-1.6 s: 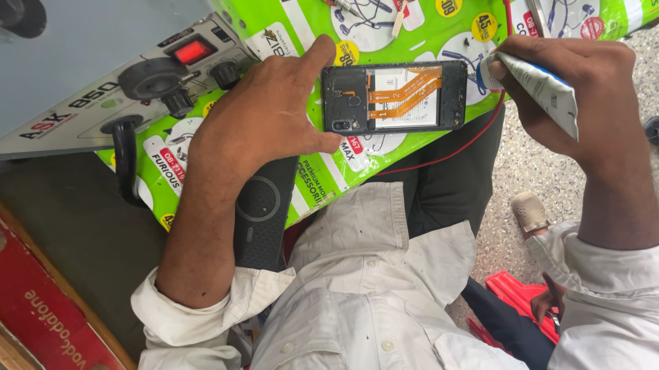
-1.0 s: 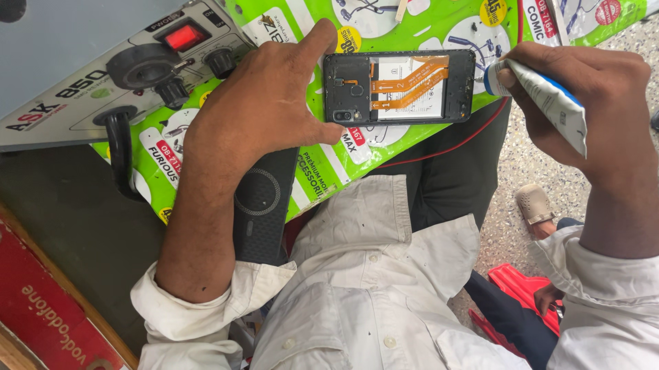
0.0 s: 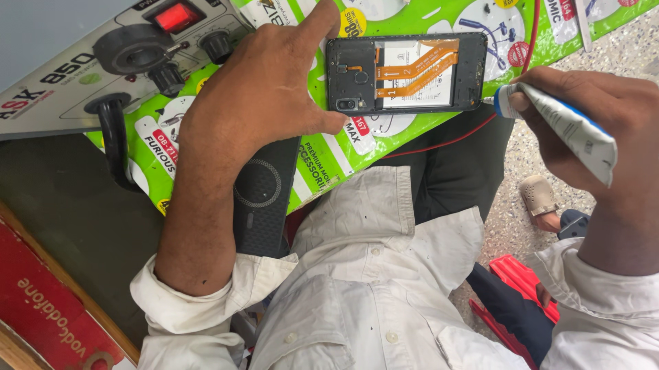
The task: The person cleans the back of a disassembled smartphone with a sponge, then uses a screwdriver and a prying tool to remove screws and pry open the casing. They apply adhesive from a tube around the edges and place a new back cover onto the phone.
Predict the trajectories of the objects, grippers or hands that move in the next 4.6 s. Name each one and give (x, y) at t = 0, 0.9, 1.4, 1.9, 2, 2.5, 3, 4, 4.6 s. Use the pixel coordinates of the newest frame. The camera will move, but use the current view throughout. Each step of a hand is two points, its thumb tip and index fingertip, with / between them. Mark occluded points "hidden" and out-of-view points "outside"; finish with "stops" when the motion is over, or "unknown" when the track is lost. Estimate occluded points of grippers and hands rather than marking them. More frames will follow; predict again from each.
black smartphone with orange flex cables: (406, 73) (413, 67) (419, 62) (425, 62) (425, 63) (422, 64) (421, 67) (415, 72) (412, 73)
white and blue adhesive tube: (564, 126) (464, 112) (407, 97) (390, 122) (390, 126) (391, 135) (407, 133) (496, 122) (550, 115)
left hand: (338, 127)/(330, 23) (346, 123)/(333, 14) (354, 120)/(346, 8) (358, 116)/outside (358, 116)/outside (361, 119)/outside (355, 121)/outside (339, 127)/(343, 1) (339, 124)/(345, 10)
right hand: (520, 96)/(528, 81) (427, 96)/(442, 80) (387, 84)/(400, 62) (386, 96)/(396, 83) (383, 98)/(395, 85) (381, 106)/(391, 96) (392, 111)/(403, 97) (471, 105)/(477, 91) (512, 95)/(516, 90)

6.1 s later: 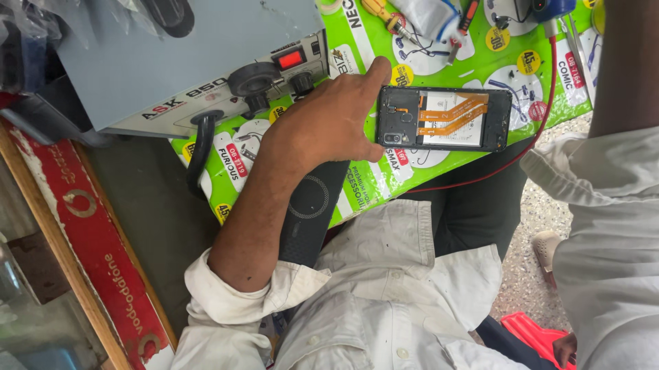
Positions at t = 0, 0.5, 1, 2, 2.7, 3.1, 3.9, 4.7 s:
black smartphone with orange flex cables: (444, 118) (445, 118) (441, 119) (454, 122) (451, 124) (449, 122) (448, 124) (460, 127)
translucent phone back cover: hidden hidden hidden (453, 118) (450, 123) (448, 121) (447, 123) (460, 133)
left hand: (375, 156)/(383, 65) (378, 157)/(382, 64) (412, 55)/(425, 66) (406, 105)/(381, 86) (408, 116)/(374, 73) (407, 116)/(379, 81) (409, 113)/(388, 83) (400, 148)/(398, 100)

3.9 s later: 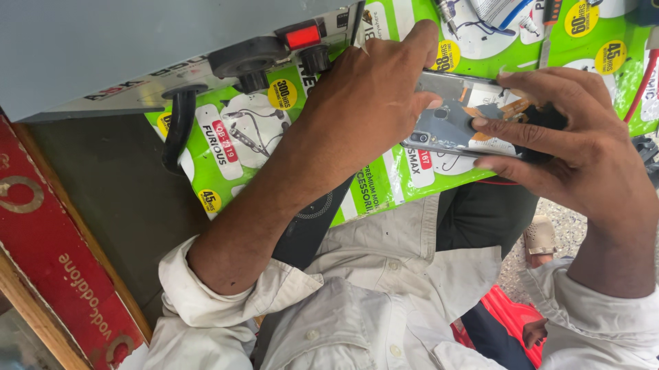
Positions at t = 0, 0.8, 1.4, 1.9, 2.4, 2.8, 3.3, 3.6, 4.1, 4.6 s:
black smartphone with orange flex cables: (484, 118) (498, 126) (491, 125) (497, 115) (517, 101) (479, 91) (506, 82) (530, 83) (519, 116) (530, 114)
translucent phone back cover: (483, 116) (497, 132) (488, 129) (494, 119) (510, 105) (473, 92) (503, 84) (527, 83) (516, 118) (528, 117)
left hand: (439, 98)/(421, 56) (421, 138)/(430, 81) (458, 129)/(450, 103) (468, 96)/(437, 71) (478, 78)/(434, 60) (485, 60)/(458, 55) (499, 90)/(487, 82) (507, 102)/(465, 99) (497, 134)/(465, 121) (490, 124)/(478, 107)
right hand: (489, 164)/(485, 126) (483, 146)/(630, 91) (562, 128)/(602, 104) (573, 128)/(618, 132) (577, 157)/(618, 150) (519, 141)/(544, 120) (497, 132)/(510, 114) (502, 123)/(516, 96) (549, 99)/(599, 68) (584, 103)/(616, 73)

